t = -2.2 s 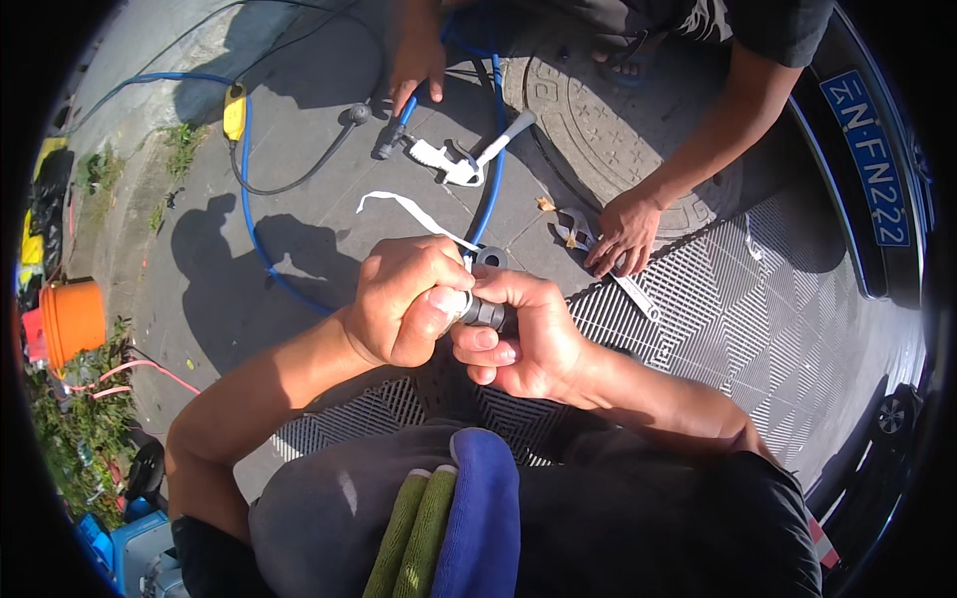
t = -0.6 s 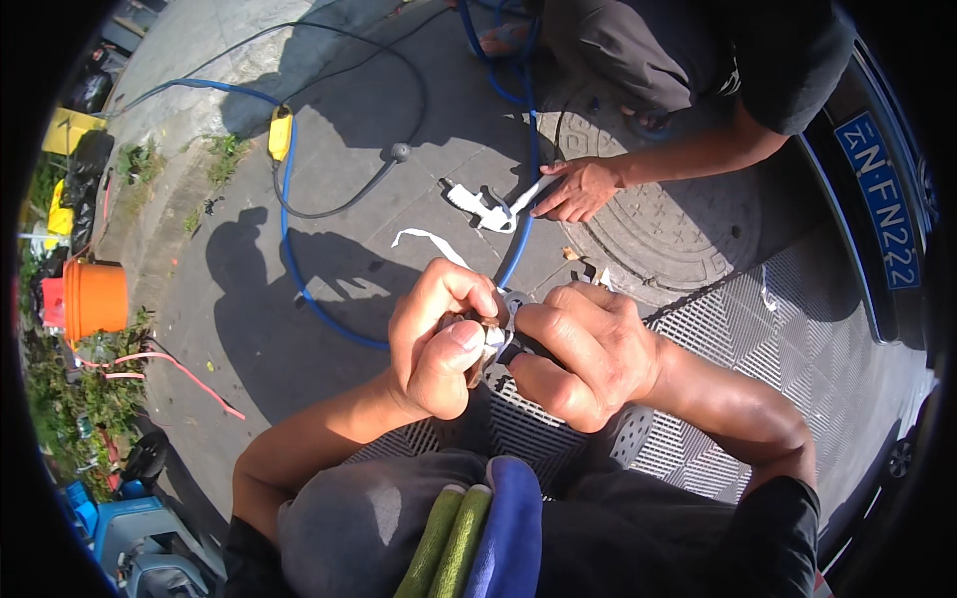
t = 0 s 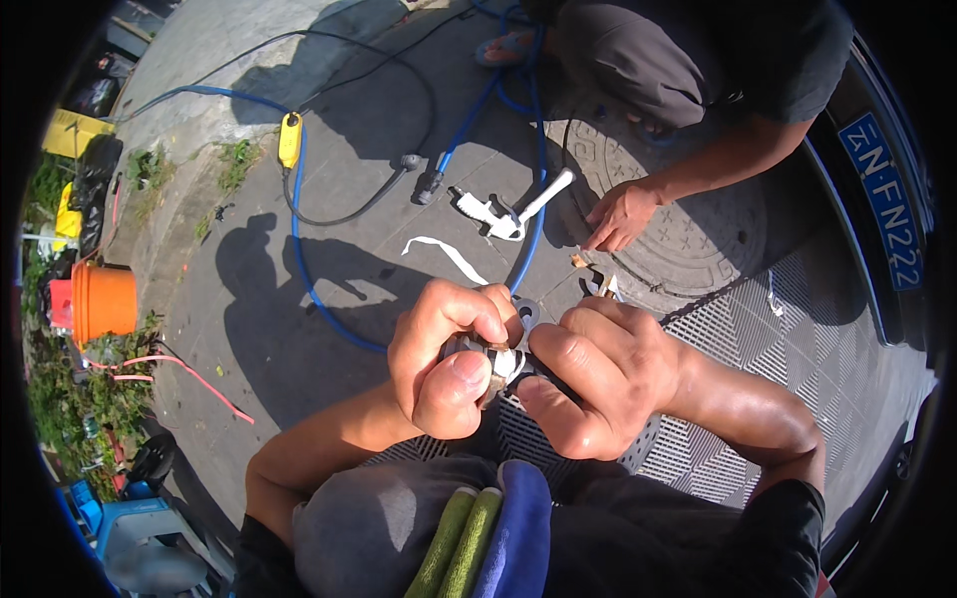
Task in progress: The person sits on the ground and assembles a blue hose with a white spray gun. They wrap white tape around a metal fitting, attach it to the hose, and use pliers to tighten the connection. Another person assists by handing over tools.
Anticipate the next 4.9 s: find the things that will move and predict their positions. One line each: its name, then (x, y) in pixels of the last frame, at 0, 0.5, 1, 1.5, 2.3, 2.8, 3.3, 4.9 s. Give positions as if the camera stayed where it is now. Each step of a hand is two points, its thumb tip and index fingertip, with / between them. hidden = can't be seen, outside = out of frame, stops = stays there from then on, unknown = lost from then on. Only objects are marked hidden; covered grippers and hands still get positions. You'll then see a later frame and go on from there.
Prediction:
rusty locking pliers: (489, 384) (478, 388) (472, 389) (473, 388) (476, 385) (472, 376) (469, 368) (457, 391)
black and metal hose fitting: (505, 363) (511, 413) (491, 325) (515, 431) (505, 312) (514, 389) (498, 302) (488, 320)
scrap of white tape: hidden hidden hidden (514, 387) (513, 368) (512, 358) hidden hidden
left hand: (476, 357)/(489, 327) (483, 404)/(489, 380) (470, 289)/(489, 308) (502, 420)/(502, 407) (486, 278)/(497, 302) (503, 376)/(494, 367) (478, 278)/(489, 297) (473, 290)/(482, 309)
right hand: (538, 383)/(538, 379) (516, 396)/(523, 397) (520, 351)/(513, 332) (512, 414)/(522, 420) (528, 336)/(535, 327) (519, 370)/(513, 385) (513, 329)/(510, 305) (511, 337)/(505, 326)

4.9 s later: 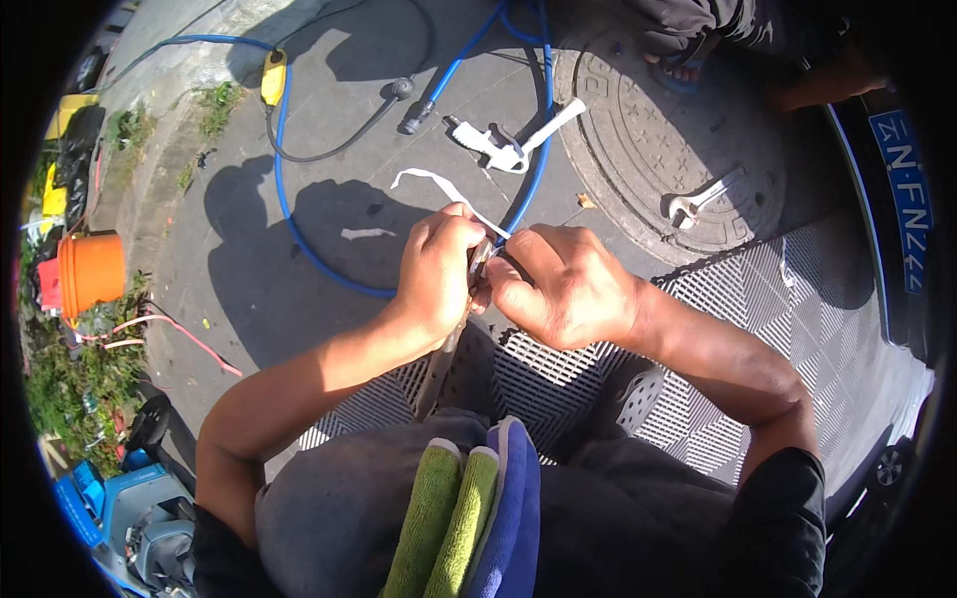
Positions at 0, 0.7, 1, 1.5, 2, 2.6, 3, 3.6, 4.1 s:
rusty locking pliers: (447, 347) (445, 320) (445, 312) (481, 315) (488, 243) (486, 281) (470, 290) (448, 302) (490, 275)
black and metal hose fitting: (486, 263) (504, 299) (481, 247) (496, 304) (502, 236) (510, 264) (517, 294) (492, 234) (511, 267)
scrap of white tape: hidden (500, 269) (502, 270) (507, 273) (513, 268) (519, 263) (523, 260) (519, 245) (515, 229)
left hand: (469, 226)/(479, 249) (480, 269)/(476, 273) (466, 210)/(479, 232) (472, 267)/(473, 276) (480, 211)/(484, 229) (491, 215)/(493, 245) (493, 259)/(489, 266) (481, 198)/(482, 223) (484, 226)/(483, 239)
right hand: (512, 285)/(507, 272) (510, 277)/(493, 289) (507, 280)/(505, 253) (507, 316)/(532, 309) (505, 247)/(512, 238) (521, 288)/(542, 284) (520, 275)/(538, 292) (518, 264)/(517, 243) (523, 260)/(534, 270)

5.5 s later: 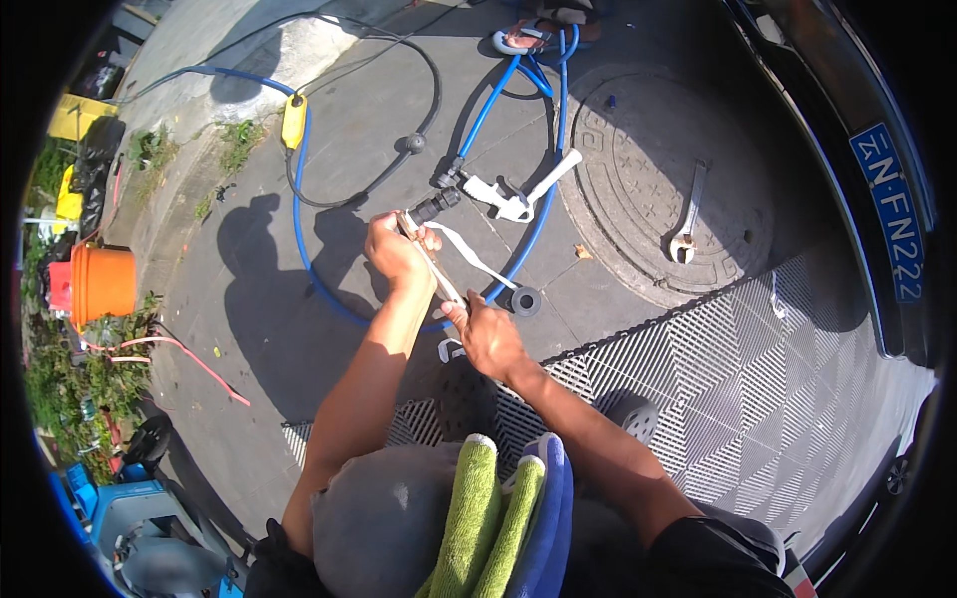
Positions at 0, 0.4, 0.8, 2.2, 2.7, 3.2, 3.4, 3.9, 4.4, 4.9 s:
rusty locking pliers: (435, 271) (430, 268) (435, 238) (458, 285) (467, 316) (484, 316) (556, 293) (611, 229) stops
black and metal hose fitting: (429, 208) (427, 212) (426, 184) (458, 225) (466, 255) (466, 235) (466, 235) (484, 240) (466, 265) (449, 275)
black connector cap nut: hidden hidden hidden hidden hidden hidden hidden hidden (458, 236) (440, 244)
left hand: (390, 217)/(402, 220) (388, 221)/(403, 229) (390, 196)/(404, 198) (495, 342)/(498, 330) (483, 391)/(490, 369) (443, 319)/(446, 322) (447, 270)/(442, 270) (483, 259)/(487, 255) (475, 297)/(478, 270) (449, 280)/(469, 280)
right hand: (448, 306)/(476, 293) (445, 305)/(476, 306) (453, 262)/(488, 279) (489, 366)/(488, 361) (520, 392)/(517, 392) (547, 376)/(550, 372) (606, 340)/(612, 340) (536, 277)/(544, 271) (493, 287)/(492, 287) (503, 284)/(503, 300)

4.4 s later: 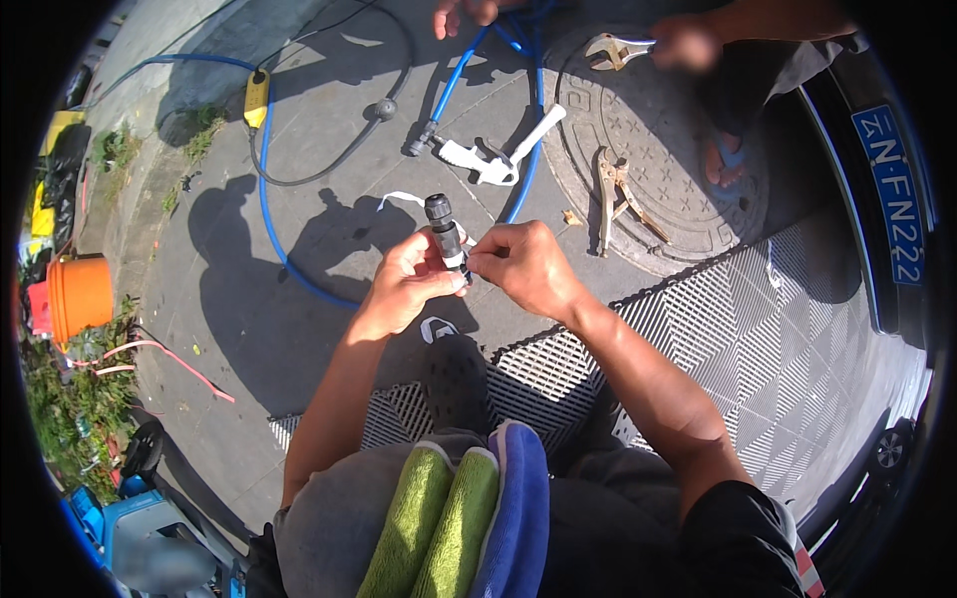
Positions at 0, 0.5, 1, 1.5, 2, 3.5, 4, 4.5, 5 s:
black and metal hose fitting: (447, 239) (429, 253) (448, 232) (370, 233) (452, 296) (466, 287) (439, 299) (425, 309) (406, 340)
black connector cap nut: (437, 206) (417, 217) (449, 212) (365, 190) hidden (488, 282) (488, 270) (502, 277) (515, 288)
scrap of white tape: (467, 242) (465, 262) (507, 239) (546, 218) (582, 200) stops
left hand: (459, 273)/(461, 243) (428, 257)/(452, 255) (409, 206)/(440, 257) (340, 205)/(391, 232) (450, 250)/(462, 260) (459, 288)/(466, 285) (439, 277)/(449, 299) (410, 267)/(451, 311) (402, 297)/(425, 347)
right hand: (479, 262)/(478, 261) (491, 259)/(491, 277) (457, 241)/(463, 264) (560, 238)/(576, 229) (486, 302)/(472, 268) (502, 294)/(488, 264) (504, 277)/(499, 258) (500, 270)/(500, 257) (493, 267)/(494, 268)

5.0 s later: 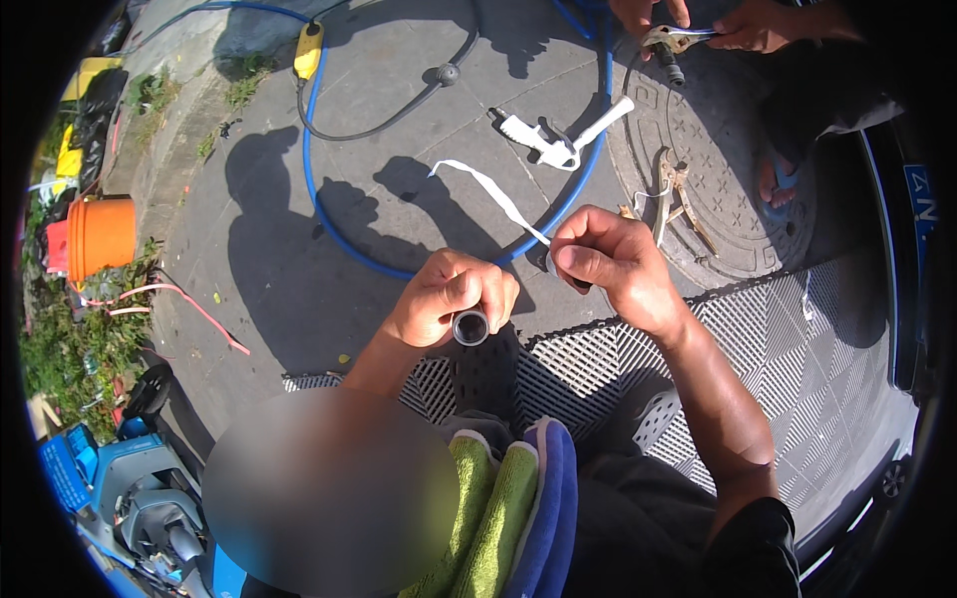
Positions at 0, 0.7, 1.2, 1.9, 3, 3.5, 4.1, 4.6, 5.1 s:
black and metal hose fitting: (470, 323) (479, 247) (476, 246) (470, 247) (480, 244) (469, 228) (499, 240) (540, 259) (544, 264)
left hand: (464, 272)/(475, 329) (458, 224)/(480, 235) (455, 224)/(481, 237) (448, 228)/(469, 239) (462, 223)/(473, 212) (467, 230)/(456, 199) (493, 260)/(475, 202) (535, 281)/(517, 237) (538, 287)/(535, 249)
right hand: (558, 253)/(557, 255) (559, 237)/(556, 248) (556, 238)/(552, 249) (550, 241)/(549, 253) (573, 230)/(554, 215) (547, 163)/(540, 126) (538, 223)/(524, 221) (561, 288)/(560, 252) (569, 293)/(566, 252)

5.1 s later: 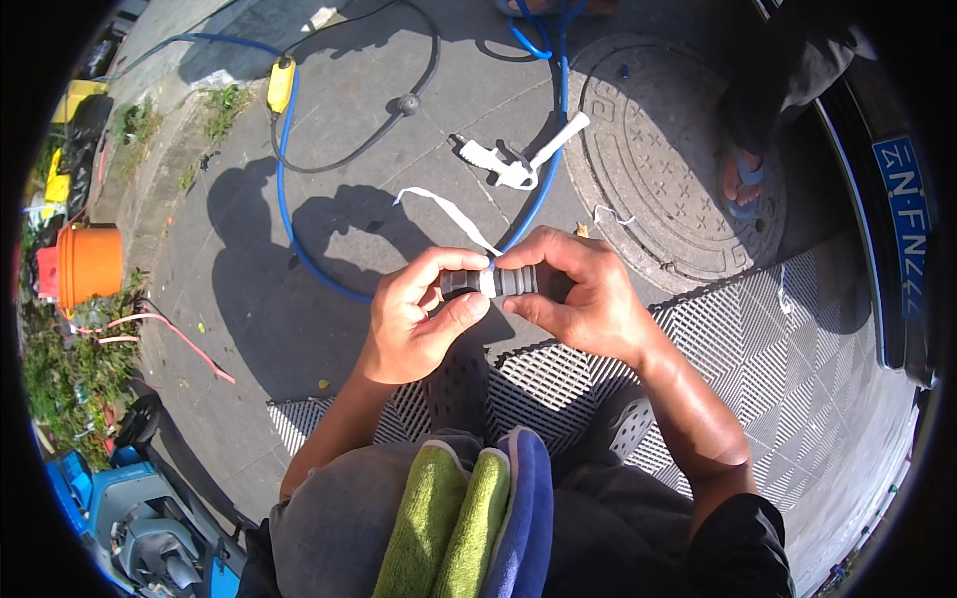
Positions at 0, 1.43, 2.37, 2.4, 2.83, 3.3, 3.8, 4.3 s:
black and metal hose fitting: (487, 281) (486, 315) (471, 263) (472, 262) (456, 284) (443, 303) (429, 278) (417, 290)
left hand: (483, 302)/(479, 267) (468, 277)/(471, 315) (449, 256)/(461, 278) (450, 257)/(462, 278) (454, 266)/(466, 283) (445, 260)/(459, 269) (425, 251)/(437, 244) (423, 263)/(437, 265)
right hand: (513, 307)/(505, 268) (483, 336)/(493, 303) (493, 262)/(498, 280) (494, 261)/(500, 279) (528, 245)/(540, 250) (499, 239)/(508, 236) (490, 267)/(494, 257) (591, 256)/(599, 264)

